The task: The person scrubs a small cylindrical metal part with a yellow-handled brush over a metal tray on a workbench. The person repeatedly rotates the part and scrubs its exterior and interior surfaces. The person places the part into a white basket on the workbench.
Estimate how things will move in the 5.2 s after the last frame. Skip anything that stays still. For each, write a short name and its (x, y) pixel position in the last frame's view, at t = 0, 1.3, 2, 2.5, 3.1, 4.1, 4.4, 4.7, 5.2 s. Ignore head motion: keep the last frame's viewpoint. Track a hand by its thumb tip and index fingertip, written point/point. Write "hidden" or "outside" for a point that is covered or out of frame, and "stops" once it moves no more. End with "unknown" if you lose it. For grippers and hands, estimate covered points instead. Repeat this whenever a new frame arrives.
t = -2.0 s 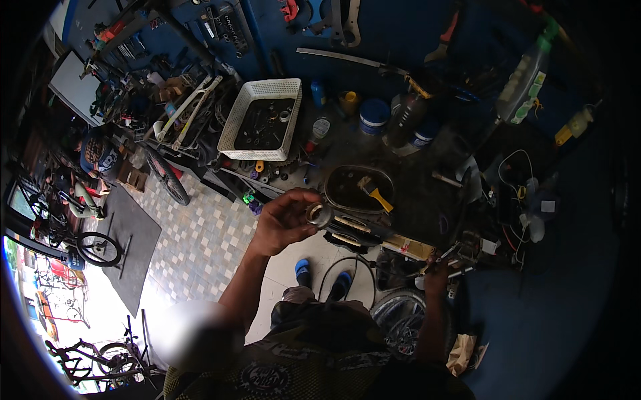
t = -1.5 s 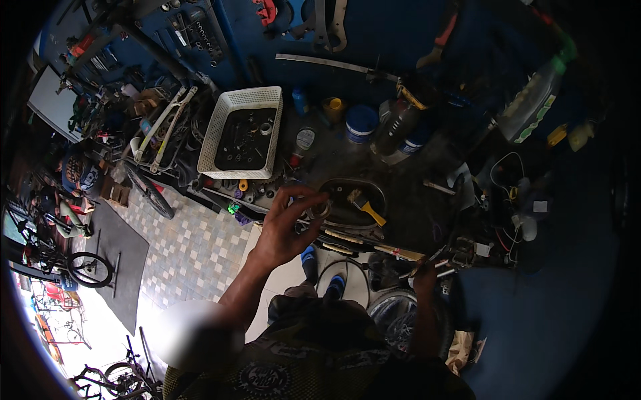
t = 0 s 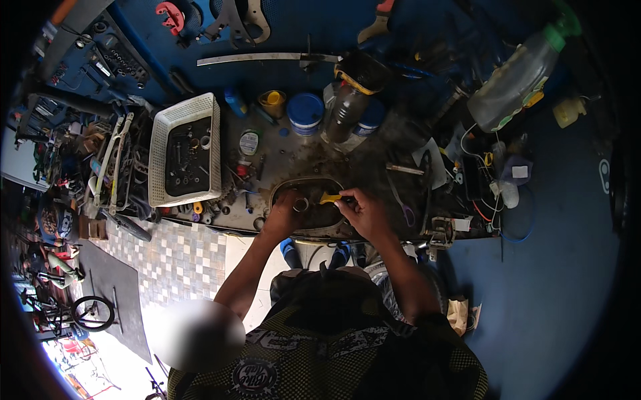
small cylindrical metal part: (301, 204) (299, 193) (293, 186) (298, 191) (291, 182) (294, 199) (289, 190) (291, 200) (296, 202)
yellow-handled brush: (330, 198) (327, 190) (335, 212) (324, 208) (341, 202) (328, 211) (332, 223) (335, 205) (322, 209)
left hand: (303, 213)/(304, 194) (302, 196)/(303, 183) (282, 183)/(292, 179) (290, 181)/(300, 190) (280, 182)/(291, 173) (285, 194)/(292, 202) (293, 200)/(292, 186) (296, 209)/(294, 186) (296, 210)/(297, 189)
right hand: (338, 205)/(343, 193) (320, 182)/(319, 191) (324, 215)/(328, 208) (314, 205)/(314, 197) (335, 195)/(329, 199) (316, 211)/(319, 200) (322, 226)/(327, 219) (325, 203)/(330, 209) (307, 209)/(311, 208)

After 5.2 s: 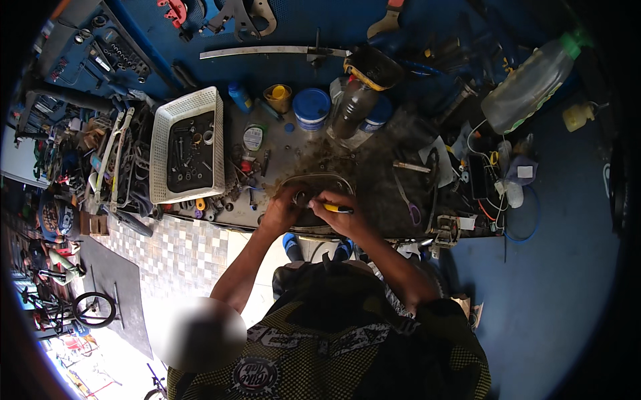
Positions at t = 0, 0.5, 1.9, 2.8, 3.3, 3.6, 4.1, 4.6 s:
small cylindrical metal part: (301, 199) (300, 197) (303, 183) (298, 189) (300, 194) (302, 192) (303, 195) (294, 196)
yellow-handled brush: (330, 207) (332, 202) (336, 190) (335, 193) (332, 203) (333, 206) (340, 203) (329, 219)
left hand: (300, 206)/(302, 185) (304, 203)/(304, 183) (296, 179)/(305, 173) (287, 175)/(298, 183) (289, 176)/(296, 180) (290, 176)/(302, 183) (296, 180)/(304, 183) (287, 177)/(297, 188)
right hand: (313, 206)/(317, 205) (319, 199)/(322, 197) (323, 181)/(329, 190) (329, 184)/(327, 195) (318, 195)/(328, 200) (321, 197)/(330, 199) (322, 202)/(331, 206) (322, 220)/(328, 213)

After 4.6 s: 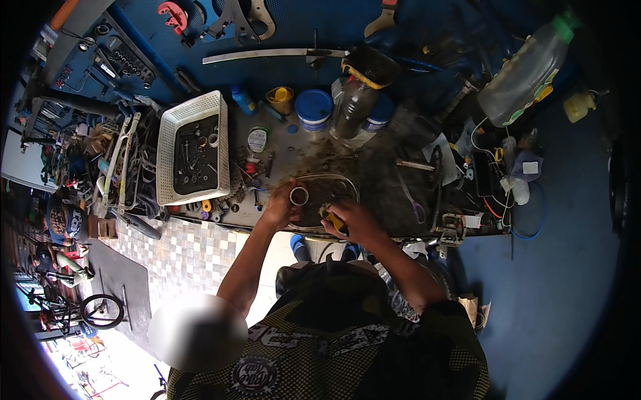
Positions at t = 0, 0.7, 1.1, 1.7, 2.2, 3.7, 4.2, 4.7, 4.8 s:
yellow-handled brush: (334, 219) (333, 198) (337, 197) (337, 187) (332, 215) (329, 210) (328, 210) (333, 208) (327, 215)
left hand: (291, 178)/(301, 188) (290, 175)/(300, 186) (292, 172)/(299, 178) (294, 174)/(303, 175) (285, 172)/(297, 179) (291, 185)/(295, 187) (286, 182)/(296, 186) (291, 183)/(301, 186) (292, 185)/(301, 190)
right hand: (326, 220)/(332, 212) (318, 191)/(327, 200) (324, 187)/(327, 198) (331, 178)/(329, 183) (320, 216)/(328, 208) (311, 206)/(317, 203) (314, 205)/(319, 203) (315, 210)/(319, 204) (312, 213)/(317, 209)

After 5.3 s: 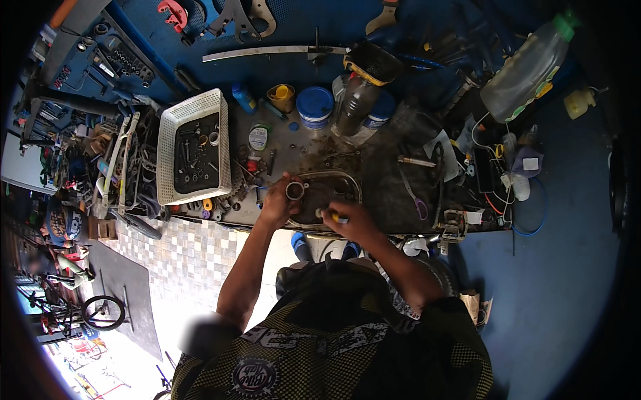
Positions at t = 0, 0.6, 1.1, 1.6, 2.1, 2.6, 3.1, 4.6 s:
yellow-handled brush: (334, 216) (330, 197) (324, 203) (330, 200) (331, 200) (335, 199) (329, 206) (329, 200)
left hand: (284, 171)/(299, 182) (285, 171)/(295, 178) (283, 173)/(294, 180) (287, 175)/(299, 181) (290, 184)/(302, 184) (291, 187)/(302, 185) (293, 185)/(301, 190) (285, 174)/(296, 182)
right hand: (323, 215)/(329, 214) (314, 193)/(321, 197) (312, 198)/(319, 196) (313, 203)/(317, 197) (318, 200)/(320, 192) (321, 199)/(323, 192) (317, 209)/(317, 200) (313, 196)/(318, 197)

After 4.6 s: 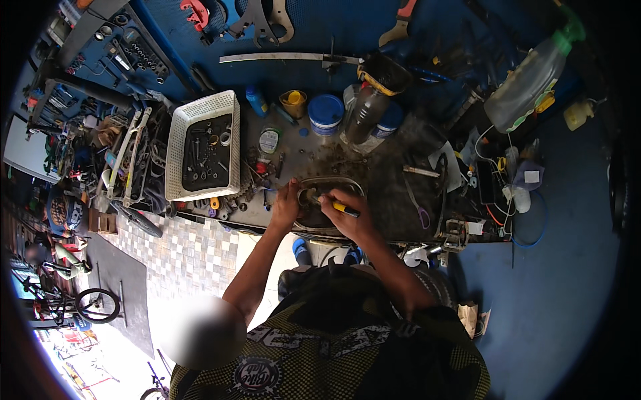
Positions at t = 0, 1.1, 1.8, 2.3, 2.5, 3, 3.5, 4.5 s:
yellow-handled brush: (335, 204) (340, 205) (336, 201) (337, 202) (338, 199) (333, 220) (335, 201) (342, 207)
right hand: (320, 199)/(325, 201) (323, 206)/(327, 202) (321, 196)/(325, 199) (322, 195)/(327, 200) (324, 192)/(326, 199) (324, 221)/(329, 211) (319, 192)/(322, 197) (326, 202)/(330, 207)

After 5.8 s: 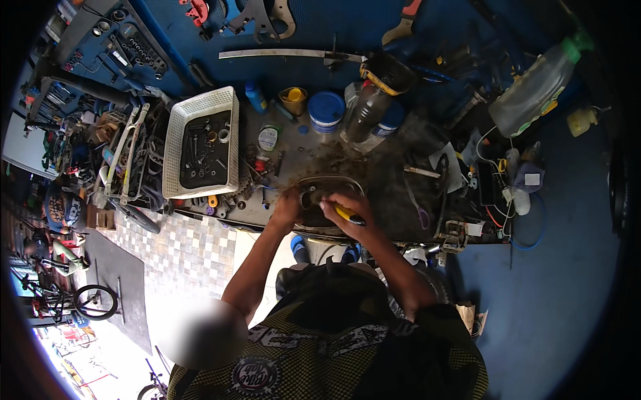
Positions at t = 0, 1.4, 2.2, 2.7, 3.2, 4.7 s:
small cylindrical metal part: (304, 200) (308, 189) (310, 184) (302, 187) hidden hidden
yellow-handled brush: (339, 210) (340, 197) (340, 185) (338, 211) (367, 188) (347, 212)
left hand: (297, 186)/(306, 192) (296, 174)/(302, 181) (302, 168)/(307, 173) (296, 168)/(303, 182) (323, 197)/(320, 187) (317, 208)/(316, 192)
right hand: (320, 208)/(324, 203) (325, 190)/(333, 199) (338, 173)/(329, 181) (323, 211)/(328, 203) (357, 177)/(354, 185) (339, 216)/(344, 203)

